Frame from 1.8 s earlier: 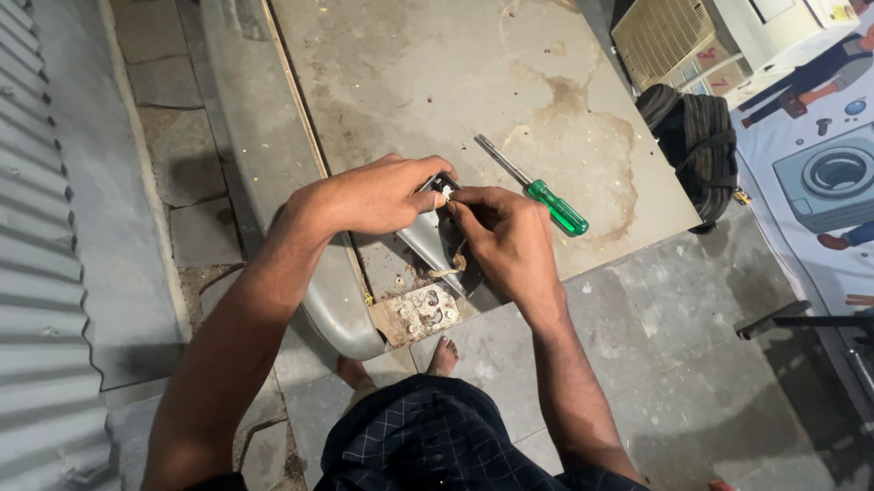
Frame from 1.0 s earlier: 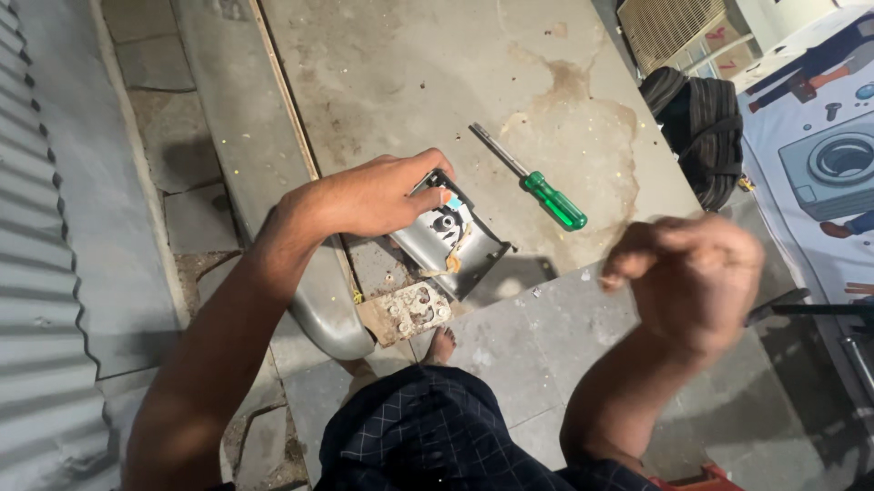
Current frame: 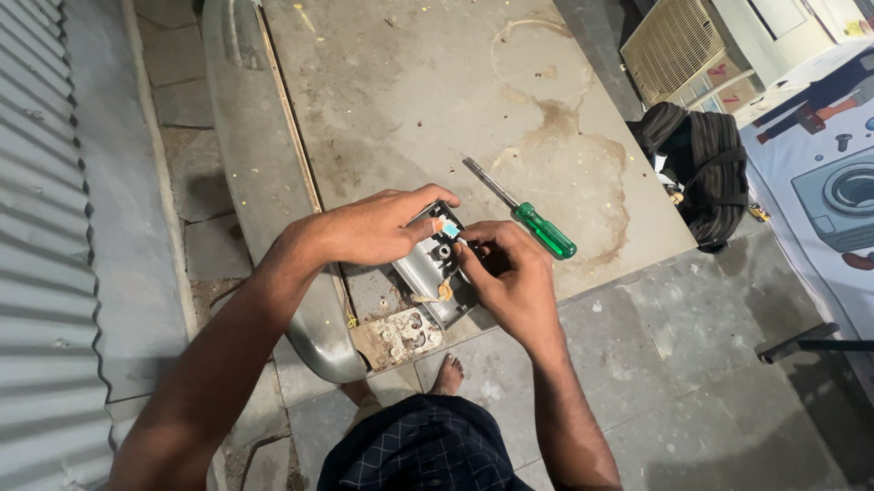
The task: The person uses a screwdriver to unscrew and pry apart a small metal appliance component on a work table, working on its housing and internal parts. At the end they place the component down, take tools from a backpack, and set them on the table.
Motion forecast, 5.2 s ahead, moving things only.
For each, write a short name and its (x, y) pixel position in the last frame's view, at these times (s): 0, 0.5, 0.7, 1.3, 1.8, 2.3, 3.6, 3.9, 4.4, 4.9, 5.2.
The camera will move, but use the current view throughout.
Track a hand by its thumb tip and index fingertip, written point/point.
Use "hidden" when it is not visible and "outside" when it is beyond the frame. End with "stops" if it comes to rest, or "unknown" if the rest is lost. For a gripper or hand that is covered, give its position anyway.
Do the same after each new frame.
green-handled screwdriver: (519, 209) (519, 209) (519, 209) (519, 209) (519, 209) (519, 209) (523, 208) (527, 205) (583, 282) (536, 276) (519, 272)
grey appliance housing cover: (437, 266) (439, 270) (438, 271) (442, 269) (441, 269) (437, 268) (466, 272) stops
small black and white switch with blue tab: (447, 226) (450, 227) (451, 228) (452, 228) (454, 227) (454, 225) (488, 241) stops
left hand: (440, 226)/(458, 201) (430, 230)/(455, 199) (433, 231)/(459, 200) (420, 237)/(454, 205) (424, 236)/(455, 203) (425, 230)/(454, 193) (482, 246)/(496, 209) (487, 246)/(498, 210) (488, 240)/(492, 214) (485, 239)/(486, 209) (483, 239)/(485, 217)
right hand: (459, 249)/(468, 237) (461, 247)/(464, 231) (461, 248)/(466, 235) (464, 251)/(465, 238) (466, 258)/(463, 242) (461, 269)/(459, 248) (529, 227)/(549, 203) (536, 220)/(549, 203) (597, 314)/(607, 276) (547, 310)/(538, 271) (535, 324)/(519, 270)

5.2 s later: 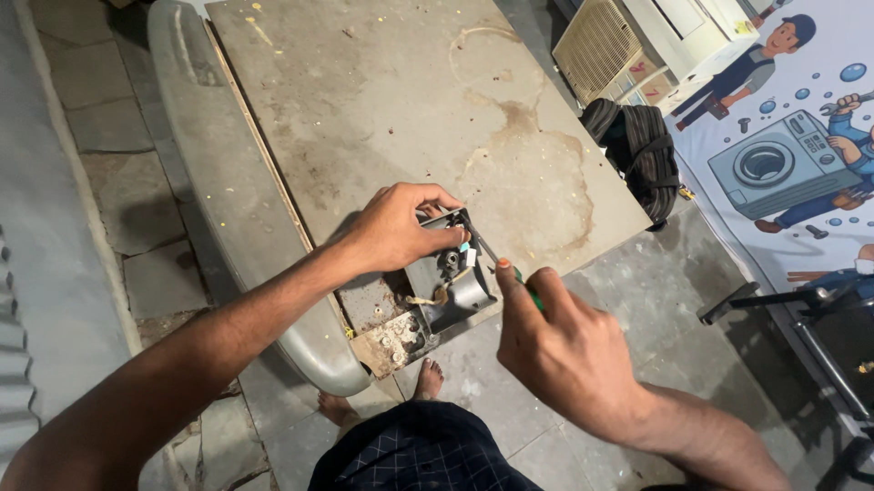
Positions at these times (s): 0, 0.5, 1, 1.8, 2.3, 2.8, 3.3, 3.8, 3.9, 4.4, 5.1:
green-handled screwdriver: (504, 265) (523, 252) (538, 248) (522, 305) (468, 294) (518, 317) (492, 300) (465, 299) (469, 301) (507, 319) (504, 275)
small black and white switch with blue tab: (463, 240) (462, 239) (466, 242) (468, 251) (469, 252) (472, 262) (460, 244) stops
left hand: (461, 238)/(459, 217) (462, 237)/(457, 211) (469, 237)/(463, 213) (466, 252)/(470, 227) (462, 248)/(470, 225) (468, 264)/(479, 233) (457, 240)/(461, 219) (449, 235)/(453, 214) (451, 234)/(454, 214) (453, 246)/(467, 218) (449, 243)/(448, 208)
right hand: (523, 312)/(503, 263) (531, 279)/(512, 248) (555, 281)/(537, 250) (532, 367)/(520, 301) (454, 334)/(463, 289) (520, 360)/(521, 301) (482, 359)/(505, 295) (450, 369)/(474, 295) (472, 370)/(484, 301) (512, 352)/(507, 307) (511, 303)/(502, 267)

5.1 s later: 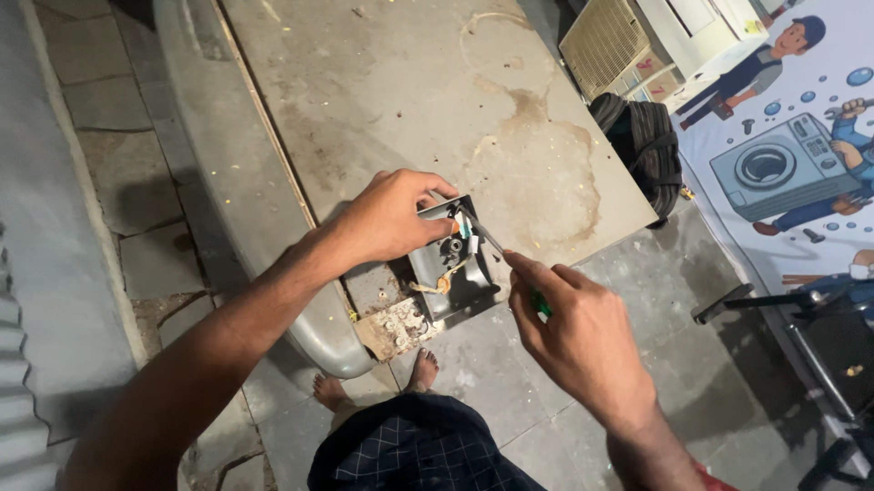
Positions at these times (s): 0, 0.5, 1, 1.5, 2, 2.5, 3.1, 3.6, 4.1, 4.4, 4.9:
green-handled screwdriver: (511, 262) (517, 247) (534, 221) (506, 260) (504, 269) (517, 292) (485, 286) (480, 297) (511, 320) (544, 268) (517, 215)
small black and white switch with blue tab: (462, 225) (468, 222) (464, 224) (456, 226) (460, 226) (461, 227) (459, 226) (466, 215) (469, 229) (471, 231) (483, 223)
left hand: (454, 230)/(454, 194) (459, 226)/(457, 197) (463, 234)/(461, 211) (458, 235)/(451, 214) (449, 227)/(464, 195) (448, 224)/(461, 195) (441, 224)/(467, 194) (444, 227)/(479, 199) (437, 233)/(468, 223) (442, 229)/(467, 221) (460, 233)/(473, 213)
right hand: (516, 290)/(509, 254) (524, 271)/(515, 241) (548, 237)/(534, 212) (512, 277)/(508, 251) (509, 287)/(507, 263) (523, 308)/(520, 284) (487, 323)/(487, 282) (484, 316)/(484, 281) (512, 329)/(510, 305) (538, 287)/(543, 265) (487, 236)/(521, 210)

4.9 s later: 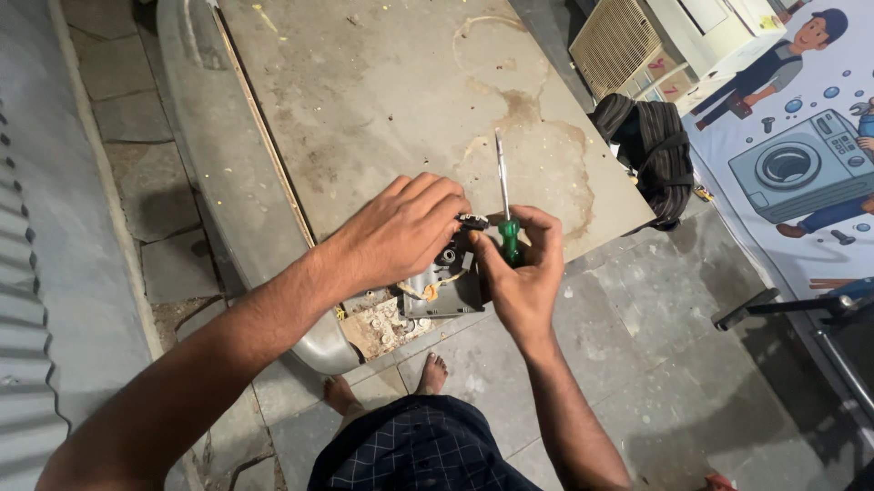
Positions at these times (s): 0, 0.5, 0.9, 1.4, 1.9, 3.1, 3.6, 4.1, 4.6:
green-handled screwdriver: (507, 214) (502, 206) (489, 208) (545, 195) (536, 202) (524, 207) (504, 210) (477, 203) (477, 206)
small black and white switch with blue tab: (472, 222) (476, 221) (473, 222) (520, 212) (509, 217) (498, 223) (478, 232) (457, 224) (457, 221)
left hand: (449, 232)/(461, 212) (459, 237)/(469, 212) (450, 231)/(465, 218) (447, 225)/(451, 202) (468, 266)/(461, 232) (463, 268)/(456, 229) (431, 222)/(457, 203) (443, 233)/(449, 218) (440, 246)/(469, 235)
right hand: (477, 236)/(511, 209) (487, 228)/(504, 198) (477, 232)/(488, 197) (522, 226)/(551, 202) (511, 230)/(542, 205) (499, 236)/(530, 209) (479, 241)/(508, 212) (463, 243)/(482, 207) (463, 250)/(481, 205)

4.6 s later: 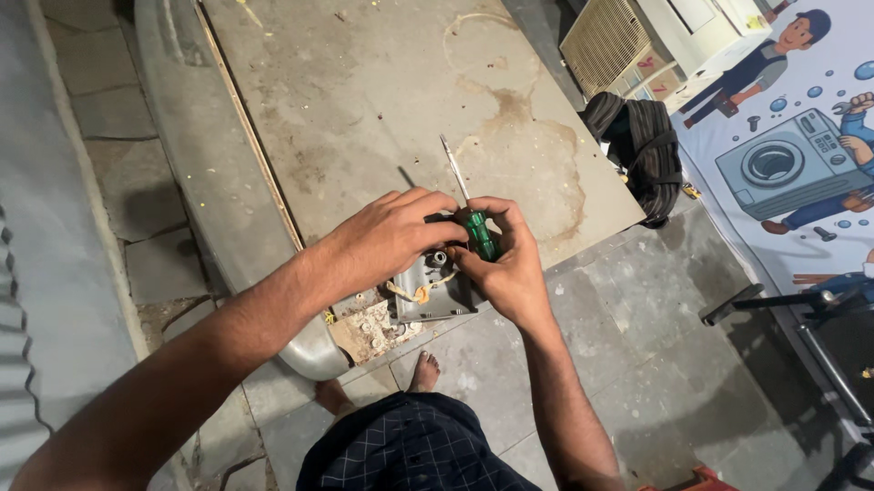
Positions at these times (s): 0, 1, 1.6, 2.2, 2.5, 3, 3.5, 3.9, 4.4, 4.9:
green-handled screwdriver: (468, 206) (527, 212) (523, 214) (485, 281) (477, 272) (505, 273) (506, 250) (493, 230) (481, 230) (485, 237)
small black and white switch with blue tab: (448, 221) (456, 232) (459, 251) (453, 246) (456, 245) (458, 251) (456, 247) (445, 240) (445, 241) (451, 237)
left hand: (431, 247)/(460, 236) (424, 252)/(467, 244) (429, 251)/(466, 245) (426, 244)/(452, 237) (426, 246)/(457, 245) (429, 242)/(461, 245) (424, 239)/(461, 239) (432, 238)/(458, 216) (443, 244)/(446, 220) (450, 237)/(450, 218)
right hand: (454, 251)/(472, 205) (491, 253)/(533, 211) (496, 252)/(526, 214) (460, 290)/(479, 276) (458, 288)/(475, 268) (465, 285)/(489, 275) (465, 272)/(490, 260) (455, 254)/(482, 239) (444, 252)/(470, 245) (450, 249)/(473, 241)

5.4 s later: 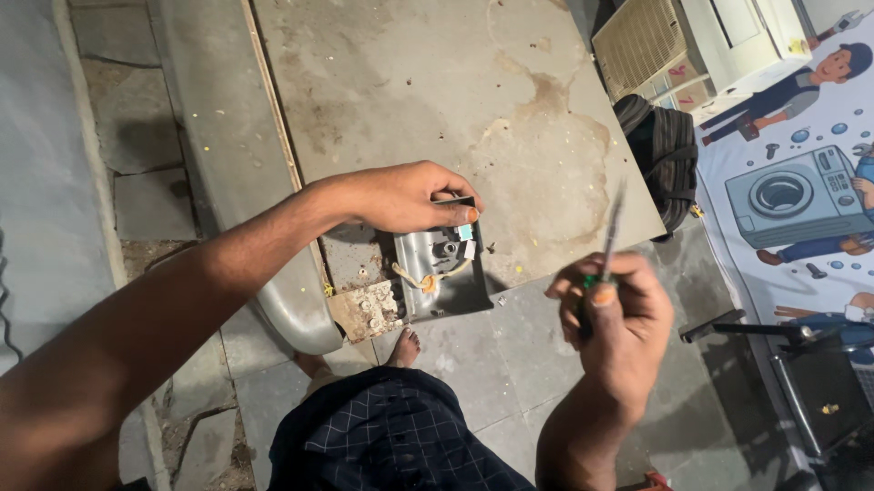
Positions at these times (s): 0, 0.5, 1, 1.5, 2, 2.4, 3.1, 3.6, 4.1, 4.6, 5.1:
green-handled screwdriver: (604, 273) (525, 213) (513, 205) (513, 208) (516, 212) (518, 208) (511, 189) (528, 214) (523, 214) (509, 211) (512, 209)
grey appliance housing cover: (442, 262) (437, 255) (438, 254) (439, 253) (443, 254) (439, 248) (444, 232) (443, 238) (442, 246) stops
small black and white switch with blue tab: (466, 228) (456, 219) (458, 214) (460, 214) (463, 214) (459, 209) (457, 189) (462, 199) (462, 207) (456, 205) (454, 204)
left hand: (470, 221)/(476, 216) (460, 210)/(469, 207) (458, 202)/(475, 204) (460, 200)/(477, 209) (456, 217)/(477, 199) (449, 213)/(469, 183) (443, 206)/(458, 158) (453, 205)/(466, 168) (445, 212)/(465, 182) (425, 201)/(476, 168) (419, 201)/(470, 170)
right hand: (596, 282)/(588, 272) (483, 230)/(509, 223) (465, 233)/(498, 217) (466, 234)/(499, 218) (471, 239)/(501, 224) (473, 233)/(504, 219) (472, 210)/(498, 199) (514, 238)/(521, 214) (502, 233)/(521, 220) (497, 235)/(512, 216) (491, 230)/(509, 214)

